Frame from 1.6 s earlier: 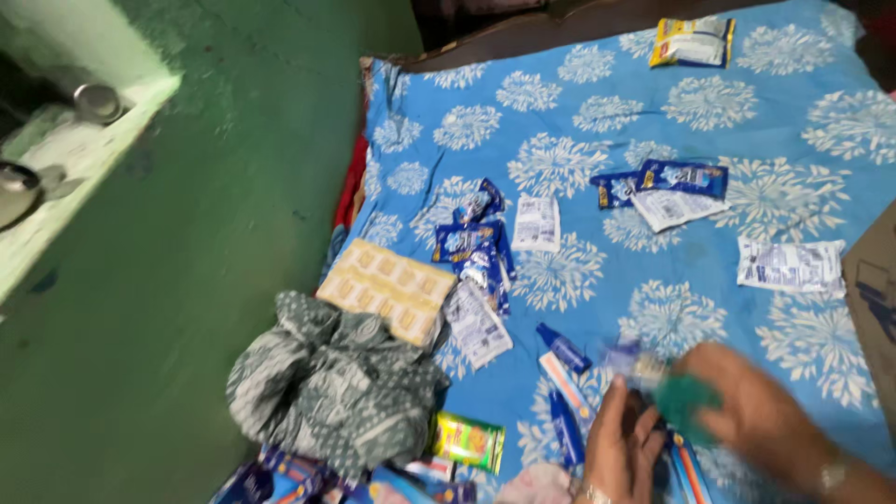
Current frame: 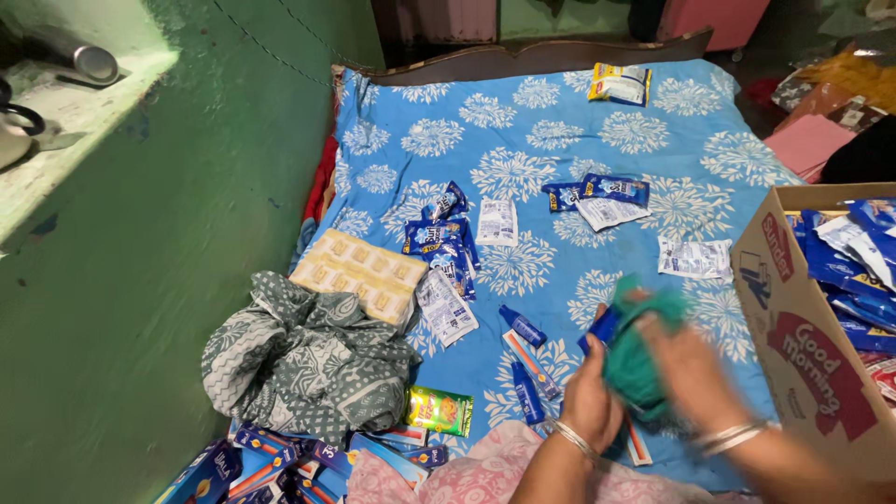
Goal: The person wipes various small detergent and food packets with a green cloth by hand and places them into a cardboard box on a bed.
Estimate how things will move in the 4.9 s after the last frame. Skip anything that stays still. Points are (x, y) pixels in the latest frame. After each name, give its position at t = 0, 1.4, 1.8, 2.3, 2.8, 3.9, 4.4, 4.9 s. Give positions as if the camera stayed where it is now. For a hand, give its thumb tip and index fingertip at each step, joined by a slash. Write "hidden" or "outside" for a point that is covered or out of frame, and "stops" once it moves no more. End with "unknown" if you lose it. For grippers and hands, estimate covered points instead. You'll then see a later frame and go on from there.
green cloth: (641, 350) (615, 406) (737, 318) (592, 322) (634, 292) (636, 397) (573, 332) (566, 301)
blue and white Surf Excel packet: (602, 336) (609, 332) (607, 335) (609, 327) (600, 347) (577, 358) (569, 397) (574, 368)
left hand: (591, 340)/(625, 326) (538, 333)/(586, 310) (573, 332)/(603, 316) (566, 333)/(604, 311) (558, 333)/(601, 320) (521, 327)/(577, 298) (541, 333)/(597, 316) (527, 329)/(580, 309)
right hand: (645, 325)/(637, 307) (651, 451)/(598, 408) (773, 284)/(751, 273) (572, 365)/(573, 318) (616, 285)/(615, 298) (656, 435)/(627, 386) (555, 396)/(547, 330) (564, 311)/(560, 297)

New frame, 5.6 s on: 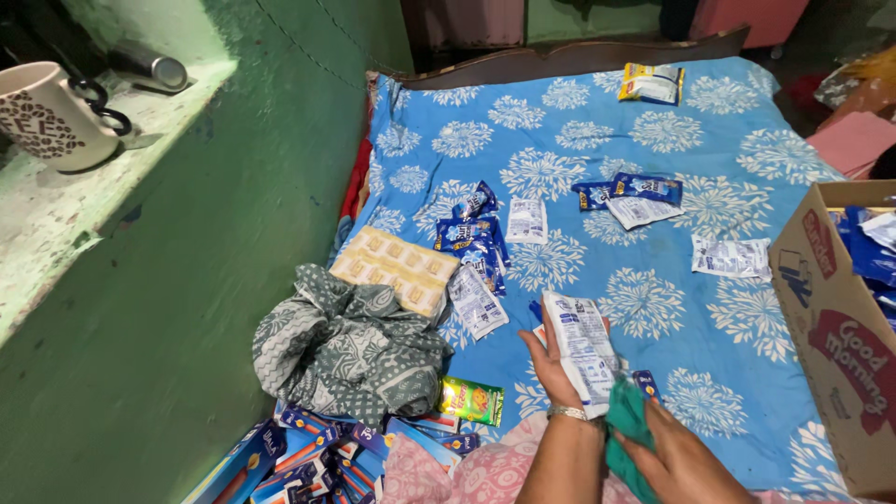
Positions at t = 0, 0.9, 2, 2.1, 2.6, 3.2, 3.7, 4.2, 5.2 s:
green cloth: (630, 437) (573, 345) (615, 383) (623, 383) (860, 283) (822, 245) (686, 260) (693, 315) outside
blue and white Surf Excel packet: (582, 350) (609, 334) (560, 345) (561, 348) (763, 300) outside stops
blue and white Surf Excel packet: (729, 256) (729, 256) (729, 256) (729, 256) (729, 256) (729, 256) (729, 256) (646, 298) (732, 409)
left hand: (517, 335)/(550, 297) (557, 329)/(582, 303) (551, 321)/(579, 305) (554, 328)/(585, 314) (585, 325)/(598, 315) (603, 331)/(591, 323) (595, 339)/(586, 334) (594, 337)/(582, 332) (721, 392)/(697, 351)
right hand: (632, 434)/(629, 396) (594, 390)/(558, 351) (636, 434)/(620, 363) (640, 433)/(625, 363) (871, 296)/(880, 261) (834, 265)/(830, 223) (694, 267)/(681, 247) (686, 306)/(682, 290) outside

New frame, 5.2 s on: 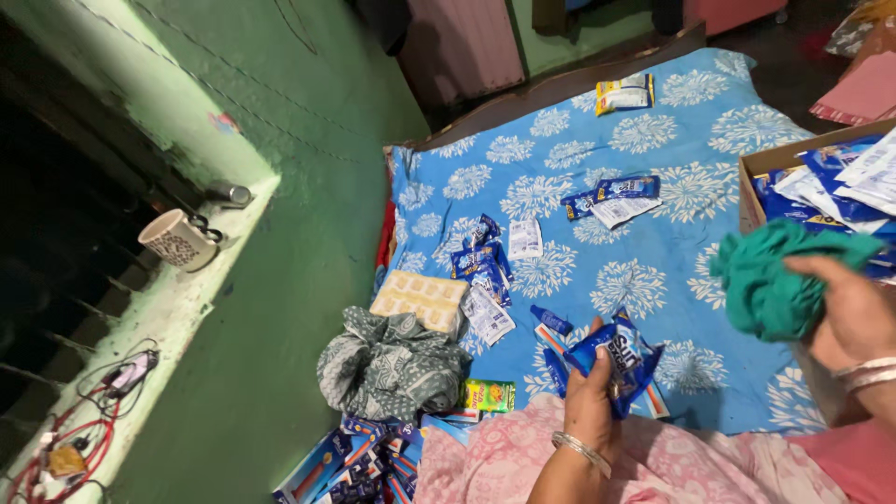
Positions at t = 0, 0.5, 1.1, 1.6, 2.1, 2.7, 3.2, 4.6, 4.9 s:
green cloth: (777, 280) (655, 300) (664, 278) (766, 324) (761, 294) (713, 308) (813, 296) (745, 300) (632, 338)
blue and white Surf Excel packet: (616, 361) (649, 334) (654, 359) (711, 390) (649, 342) (660, 349) (722, 388) (656, 358) (664, 326)
left hand: (601, 349)/(598, 323) (616, 327)/(642, 285) (605, 343)/(641, 296) (633, 355)/(696, 321) (596, 339)/(634, 308) (594, 351)/(635, 301) (597, 412)/(694, 376) (607, 353)/(634, 305) (616, 349)/(647, 307)
right hand: (801, 257)/(767, 249) (645, 337)/(650, 273) (661, 283)/(658, 286) (742, 311)/(706, 300) (749, 294)/(733, 279) (681, 276)/(656, 286) (756, 304)/(739, 278) (729, 292)/(726, 268) (629, 374)/(620, 308)

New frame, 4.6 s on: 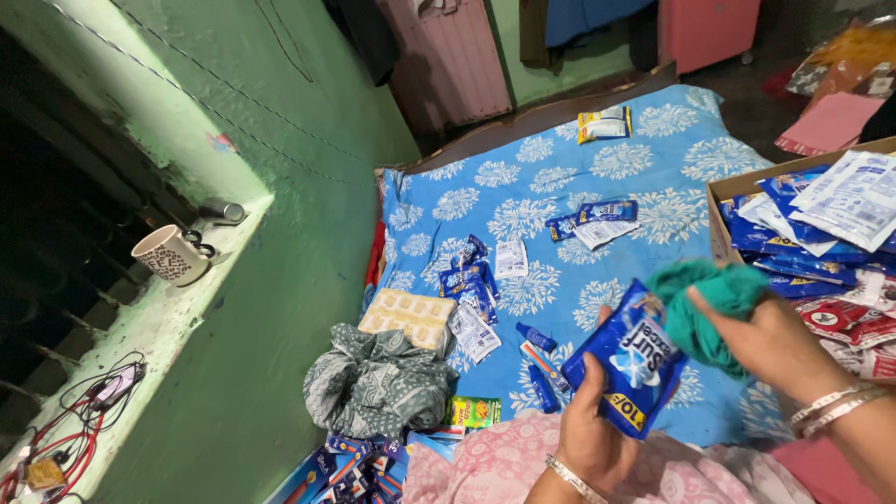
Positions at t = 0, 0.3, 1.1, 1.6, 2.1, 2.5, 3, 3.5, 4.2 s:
green cloth: (708, 308) (607, 340) (724, 302) (743, 252) (624, 289) (638, 368) (690, 362) (662, 345) (579, 359)
blue and white Surf Excel packet: (630, 360) (637, 330) (633, 359) (652, 380) (624, 379) (579, 349) (575, 344) (590, 353) (631, 328)
left hand: (586, 354)/(610, 313) (593, 352)/(621, 314) (563, 372)/(625, 331) (614, 347)/(616, 304) (588, 347)/(596, 305) (540, 332)/(543, 291) (525, 323)/(545, 289) (530, 344)/(582, 311) (540, 349)/(597, 312)
right hand: (694, 301)/(691, 280) (605, 373)/(596, 313) (697, 297)/(679, 291) (702, 252)/(714, 232) (599, 305)/(600, 285) (616, 382)/(616, 338) (675, 358)/(653, 353) (662, 363)/(647, 336) (571, 396)/(548, 337)

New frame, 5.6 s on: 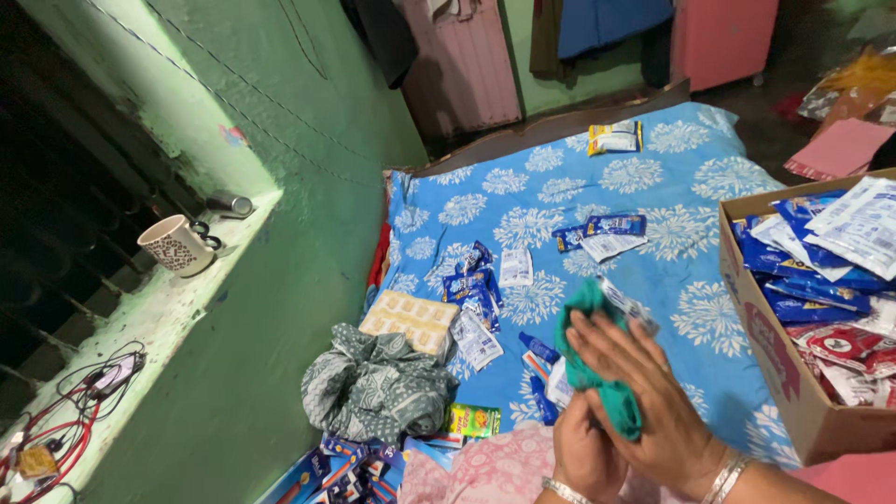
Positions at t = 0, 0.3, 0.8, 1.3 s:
green cloth: (596, 357) (624, 287) (708, 380) (700, 404)
blue and white Surf Excel packet: (602, 336) (609, 378) (643, 388) (650, 367)
left hand: (582, 373)/(614, 346) (585, 372)/(617, 336) (598, 379)/(628, 339) (618, 368)/(620, 331)
right hand: (584, 389)/(569, 322) (615, 298)/(609, 278) (694, 345)/(658, 355) (675, 383)/(679, 358)

